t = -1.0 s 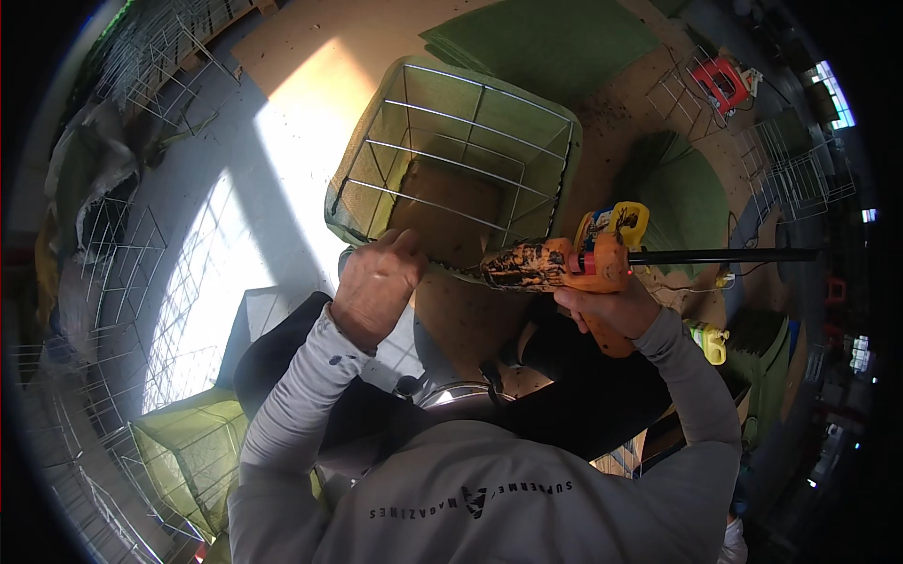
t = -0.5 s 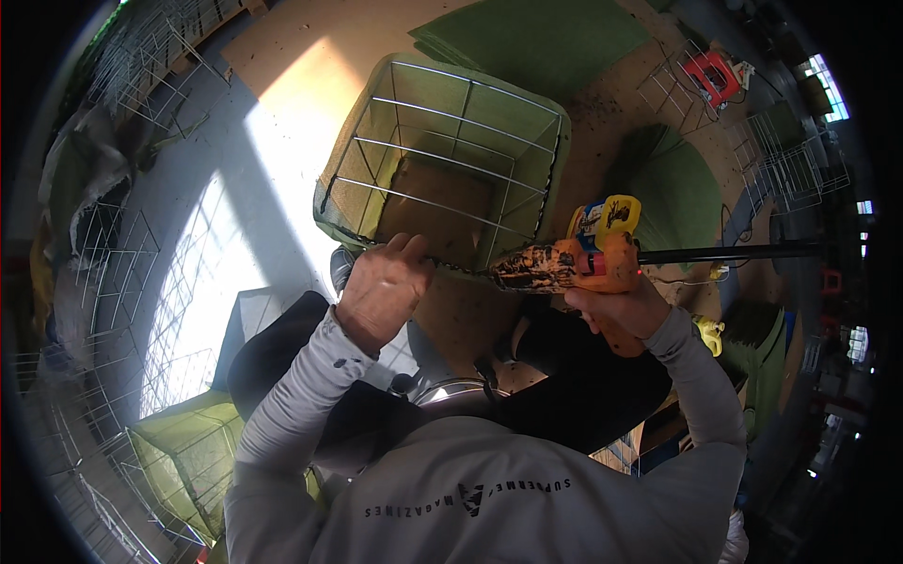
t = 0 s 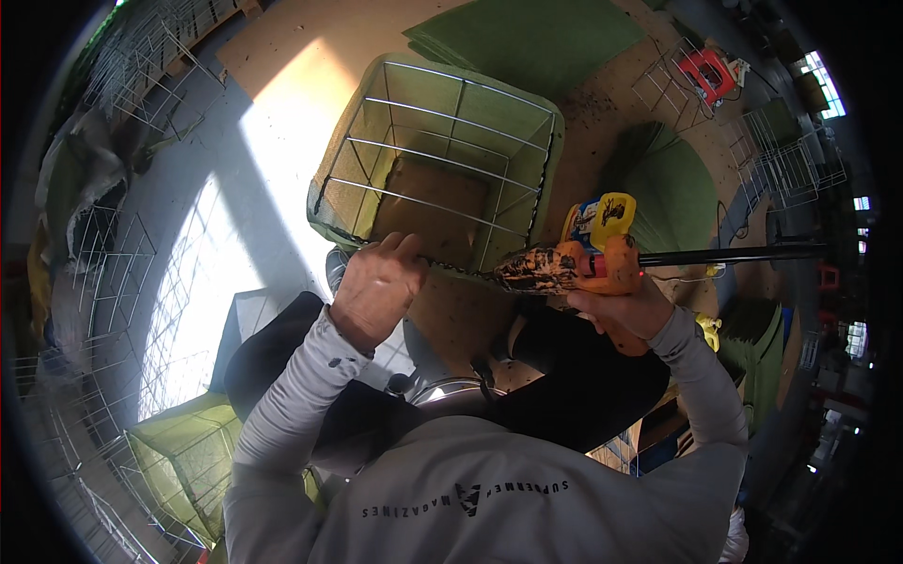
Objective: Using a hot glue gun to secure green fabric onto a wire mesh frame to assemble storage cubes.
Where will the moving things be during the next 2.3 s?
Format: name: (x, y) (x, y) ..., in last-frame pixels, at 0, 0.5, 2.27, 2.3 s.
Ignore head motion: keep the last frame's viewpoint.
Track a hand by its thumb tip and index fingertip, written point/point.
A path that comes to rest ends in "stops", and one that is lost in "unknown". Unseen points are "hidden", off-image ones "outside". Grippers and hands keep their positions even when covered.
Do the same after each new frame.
orange hot glue gun: (584, 269) (593, 277) (613, 262) (613, 260)
right hand: (573, 298)/(577, 293) (584, 303)/(587, 299) (605, 291)/(613, 285) (606, 287)/(614, 282)

